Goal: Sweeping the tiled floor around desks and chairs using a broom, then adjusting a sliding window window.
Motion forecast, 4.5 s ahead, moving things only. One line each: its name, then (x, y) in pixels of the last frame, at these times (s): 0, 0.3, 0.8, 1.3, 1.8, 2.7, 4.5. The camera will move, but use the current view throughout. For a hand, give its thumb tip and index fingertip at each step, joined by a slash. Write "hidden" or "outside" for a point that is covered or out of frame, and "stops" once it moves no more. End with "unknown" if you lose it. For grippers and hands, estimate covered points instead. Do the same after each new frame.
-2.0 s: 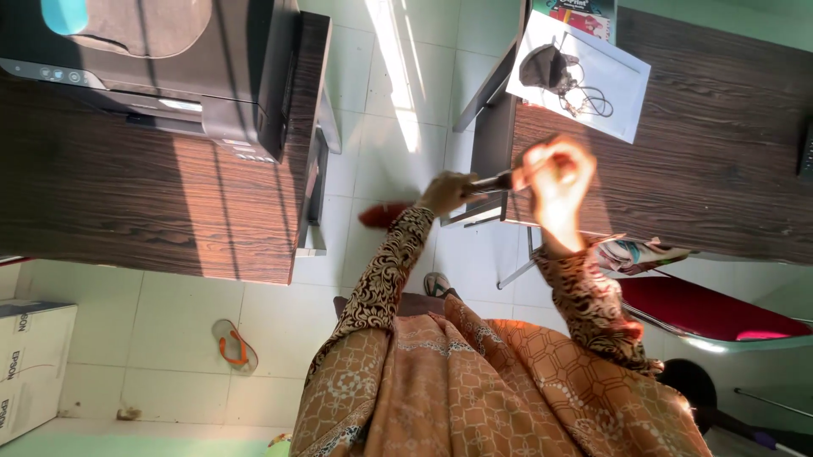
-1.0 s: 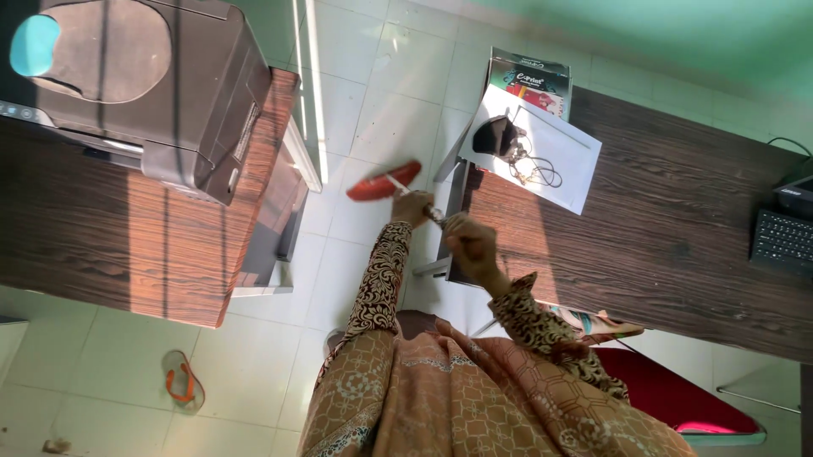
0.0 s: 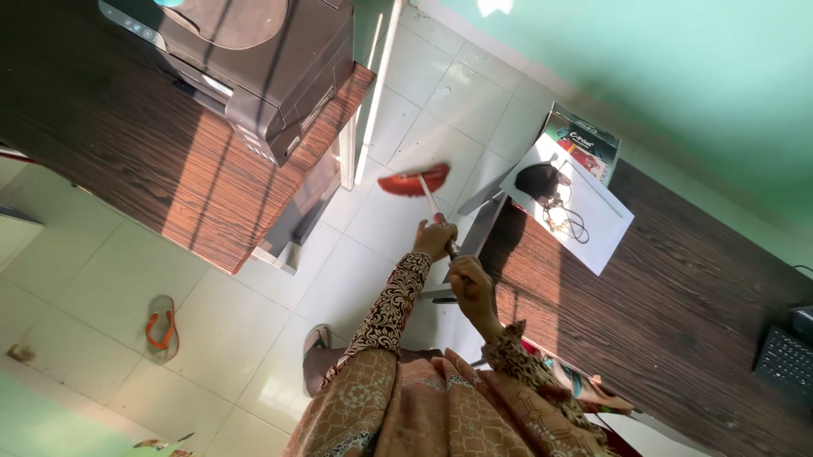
red-headed broom: (438, 217) (453, 194) (438, 277) (342, 336) outside outside hidden
grey flip-flop with orange strap: (161, 328) (161, 328) (161, 328) (161, 328) (161, 328) (161, 328) (200, 335)
left hand: (460, 244)/(456, 239) (481, 220)/(477, 207) (443, 267)/(441, 261) (371, 293)/(364, 291) (156, 441)/(145, 446) outside unknown
right hand: (455, 274)/(462, 272) (488, 237)/(487, 238) (480, 240)/(497, 252) (309, 435)/(311, 417) outside (41, 451)/outside (203, 346)/(196, 338)

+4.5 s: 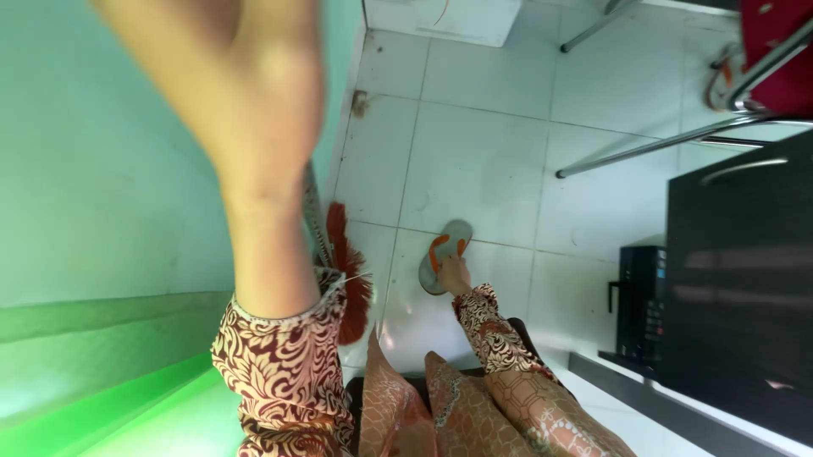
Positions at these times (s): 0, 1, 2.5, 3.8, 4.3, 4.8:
grey flip-flop with orange strap: (445, 254) (445, 380) hidden hidden outside outside
right hand: (441, 271)/(445, 255) (447, 400)/(453, 389) outside outside unknown

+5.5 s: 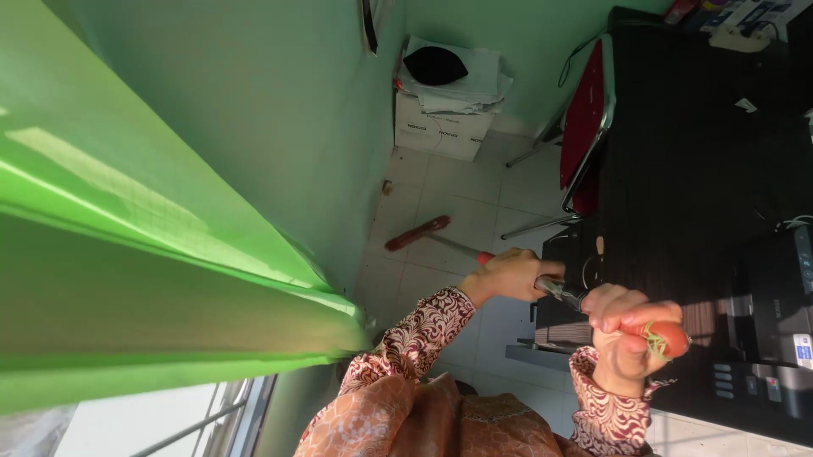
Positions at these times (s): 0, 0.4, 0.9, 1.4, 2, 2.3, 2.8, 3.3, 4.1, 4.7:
red-headed broom: (484, 258) (425, 178) (443, 206) (472, 168) (524, 164) (558, 118) (541, 137) (537, 162) (537, 178) (548, 147)
left hand: (549, 287)/(554, 278) (449, 217)/(446, 216) (487, 242)/(480, 240) (493, 208)/(490, 206) (571, 201)/(558, 198) (581, 153)/(569, 152) (543, 181)/(548, 169) (567, 199)/(548, 201) (562, 210)/(546, 216) (546, 189)/(542, 184)
right hand: (630, 340)/(620, 316) (432, 238)/(440, 236) (524, 226)/(515, 242) (506, 229)/(496, 233) (618, 176)/(615, 192) (580, 160)/(591, 173) (554, 162)/(556, 166) (586, 182)/(584, 190) (557, 206)/(557, 204) (495, 186)/(507, 192)

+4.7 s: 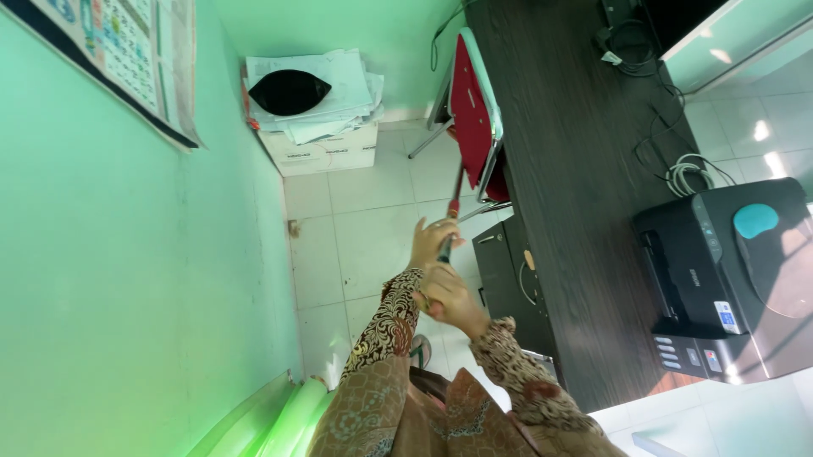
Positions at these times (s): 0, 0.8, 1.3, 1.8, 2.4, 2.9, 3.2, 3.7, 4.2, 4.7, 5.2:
red-headed broom: (453, 208) (452, 259) (473, 220) (469, 223) (451, 191) (444, 189) (439, 213) (470, 219) (454, 296) (366, 282) (356, 377)
left hand: (465, 241)/(459, 237) (491, 279)/(473, 283) (500, 254)/(486, 253) (476, 267)/(479, 251) (489, 201)/(478, 211) (466, 227)/(469, 209) (487, 227)/(475, 226) (504, 238)/(488, 245) (510, 302)/(497, 300) (406, 298)/(400, 291) (432, 344)/(417, 354)
right hand: (413, 294)/(429, 295) (505, 342)/(507, 324) (490, 311)/(502, 296) (481, 305)/(482, 293) (515, 282)/(520, 274) (491, 238)/(495, 234) (525, 246)/(525, 246) (522, 283)/(521, 281) (577, 322)/(566, 329) (422, 361)/(418, 359) (478, 433)/(467, 439)

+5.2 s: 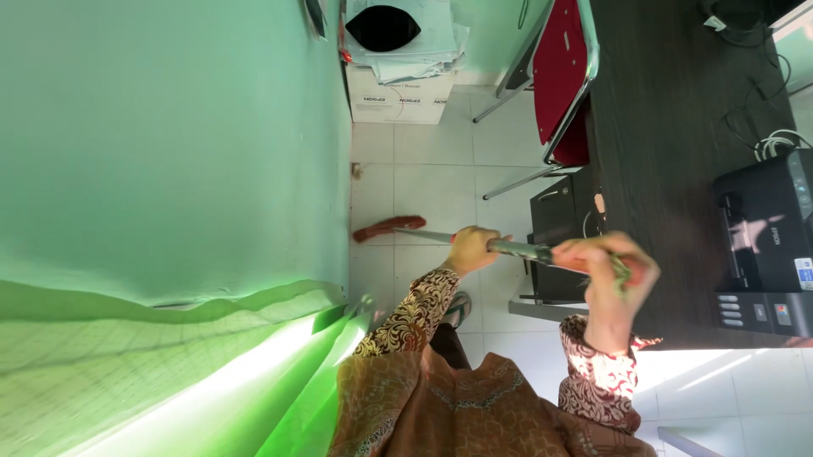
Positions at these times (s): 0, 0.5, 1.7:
red-headed broom: (451, 239) (415, 216) (516, 323)
left hand: (510, 240)/(493, 250) (435, 242)/(435, 236) (529, 344)/(525, 324)
right hand: (588, 249)/(576, 256) (439, 281)/(442, 281) (589, 422)/(586, 423)

